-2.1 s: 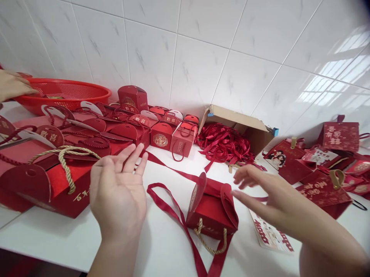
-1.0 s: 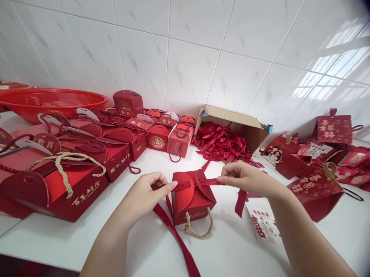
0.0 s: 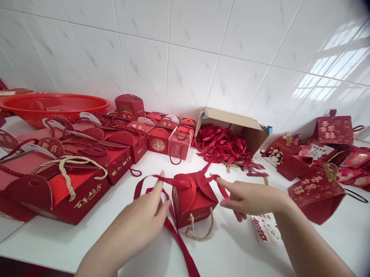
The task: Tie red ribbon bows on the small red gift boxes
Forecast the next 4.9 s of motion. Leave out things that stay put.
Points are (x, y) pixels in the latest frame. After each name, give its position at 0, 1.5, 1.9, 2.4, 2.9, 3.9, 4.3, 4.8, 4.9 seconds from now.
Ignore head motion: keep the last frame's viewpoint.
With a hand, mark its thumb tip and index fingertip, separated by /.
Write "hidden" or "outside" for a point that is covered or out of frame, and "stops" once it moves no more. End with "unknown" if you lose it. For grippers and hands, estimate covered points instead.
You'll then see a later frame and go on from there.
small red gift box with gold rope handles: (194, 199) (202, 210) (215, 232) (228, 264) hidden (220, 266) (213, 250) (199, 218) (198, 217)
red satin bow ribbon: (194, 182) (201, 184) (212, 189) (217, 200) (230, 219) (222, 163) (220, 170) (202, 198) (200, 198)
left hand: (171, 201)/(169, 201) (139, 145)/(133, 149) (171, 111)/(166, 113) (204, 81)/(204, 86) (225, 98)/(226, 108) (228, 144)/(217, 132) (188, 153)/(179, 108) (116, 180)/(127, 177) (126, 186)/(137, 185)
right hand: (222, 204)/(212, 179) (258, 138)/(258, 140) (268, 124)/(264, 121) (286, 98)/(272, 110) (319, 99)/(303, 112) (240, 165)/(219, 169) (264, 173)/(249, 168) (276, 215)/(267, 212) (270, 209)/(262, 201)

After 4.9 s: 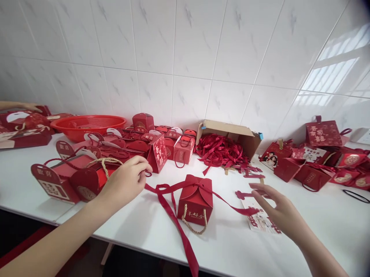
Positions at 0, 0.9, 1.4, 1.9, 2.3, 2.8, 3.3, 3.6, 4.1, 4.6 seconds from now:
small red gift box with gold rope handles: (196, 199) (197, 203) (197, 200) (200, 207) (200, 207) (197, 207) stops
red satin bow ribbon: (198, 185) (201, 193) (199, 190) (216, 179) (206, 181) (196, 184) (202, 185) (207, 176) (201, 181) (199, 184)
left hand: (146, 174)/(153, 175) (193, 190)/(182, 195) (183, 183)/(174, 183) (205, 184)/(202, 186) (201, 181)/(199, 176) (193, 186)/(183, 194) (216, 168)/(211, 180) (206, 175)/(203, 174) (199, 186)/(198, 186) (196, 185)/(197, 184)
right hand: (251, 193)/(247, 189) (213, 195)/(219, 198) (219, 193)/(225, 203) (226, 179)/(225, 187) (203, 183)/(202, 187) (198, 184)/(200, 188) (196, 190)/(199, 195) (201, 184)/(204, 197) (203, 184)/(204, 183) (201, 187)/(198, 190)

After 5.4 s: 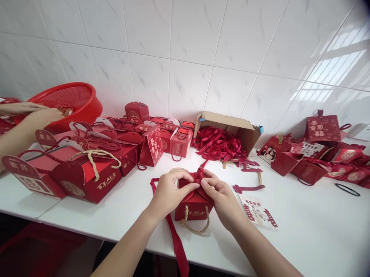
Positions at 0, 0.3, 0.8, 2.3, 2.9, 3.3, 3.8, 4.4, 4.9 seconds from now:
red satin bow ribbon: (198, 178) (202, 179) (194, 190) (191, 192) (191, 194) (193, 195) (194, 192) stops
left hand: (197, 184)/(194, 184) (198, 182)/(196, 186) (192, 187)/(190, 192) (178, 180)/(181, 166) (183, 190)/(181, 192) (189, 189)/(184, 194) (190, 180)/(175, 188) (194, 185)/(189, 185) (194, 187)/(189, 187)
right hand: (199, 179)/(193, 184) (202, 181)/(194, 185) (204, 191)/(201, 189) (209, 191)/(185, 199) (205, 193)/(185, 203) (205, 192)/(186, 205) (206, 192)/(188, 205) (200, 185)/(201, 185) (201, 197)/(198, 182)

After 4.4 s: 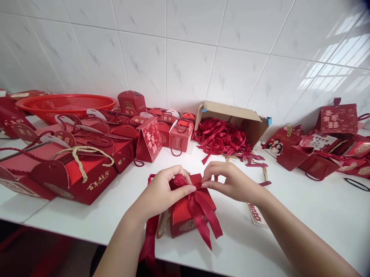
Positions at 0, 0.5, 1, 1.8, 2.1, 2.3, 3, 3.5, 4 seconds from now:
red satin bow ribbon: (194, 192) (196, 193) (197, 191) (201, 191) (201, 190) (202, 189) (203, 188) (200, 194) (198, 198)
left hand: (196, 187)/(190, 187) (196, 189)/(190, 189) (199, 183)/(185, 194) (202, 190)/(190, 195) (202, 183)/(197, 192) (203, 184)/(197, 191) (203, 184)/(190, 192) (199, 178)/(190, 193) (199, 175)/(193, 192)
right hand: (203, 186)/(204, 186) (204, 203)/(200, 183) (202, 183)/(206, 187) (207, 177)/(212, 182) (208, 176)/(213, 182) (208, 176)/(213, 181) (212, 175)/(216, 179) (199, 189)/(196, 189) (198, 194)/(193, 197)

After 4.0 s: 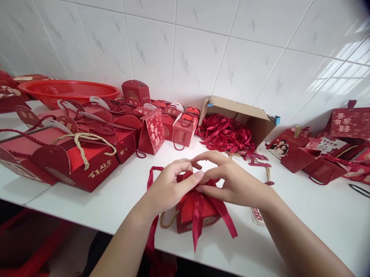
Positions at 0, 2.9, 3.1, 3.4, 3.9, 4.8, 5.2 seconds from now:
small red gift box with gold rope handles: (198, 208) (339, 177) stops
red satin bow ribbon: (199, 192) (360, 197) stops
red gift box with wedding couple picture: hidden hidden (147, 151) (159, 156) (172, 163) (172, 162) (175, 158)
loose red satin ribbon: hidden (213, 152) (214, 159) (217, 152) (209, 160) (206, 154) (206, 154)
right hand: (201, 189)/(195, 191) (214, 160)/(207, 161) (211, 159)/(210, 163) (218, 153)/(213, 151) (224, 153)/(218, 153) (266, 156)/(270, 154) (262, 154)/(265, 152)

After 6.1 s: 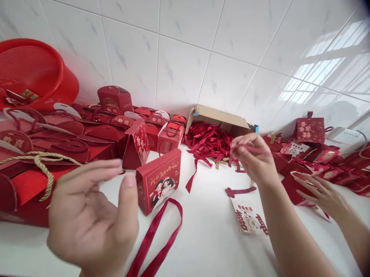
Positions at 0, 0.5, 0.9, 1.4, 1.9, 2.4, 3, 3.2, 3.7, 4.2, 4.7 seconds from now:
red gift box with wedding couple picture: (160, 181) (160, 181) (160, 181) (157, 178) (180, 194) (183, 198) (181, 212) (180, 213) (175, 207) (181, 190) (182, 191)
dark red leather handle strap: (237, 154) (217, 245) (215, 258) (215, 256) (198, 239) (183, 224) (145, 195) (150, 198) (164, 201) (178, 214) (185, 212)
left hand: (142, 178)/(120, 169) (202, 218)/(201, 210) (202, 220)/(202, 238) (165, 175)/(136, 151) (177, 180)/(174, 188) (181, 181)/(179, 189) (166, 184)/(169, 198) (153, 189)/(147, 205) (152, 188)/(150, 168) (168, 202)/(187, 197) (180, 208)/(192, 196)
right hand: (239, 146)/(242, 146) (214, 211)/(207, 236) (217, 227)/(212, 255) (218, 225)/(210, 247) (193, 193)/(187, 197) (193, 180)/(188, 182) (191, 192)/(188, 194) (192, 195)/(187, 199) (194, 198)/(188, 201) (198, 198)/(189, 202) (201, 197)/(192, 202)

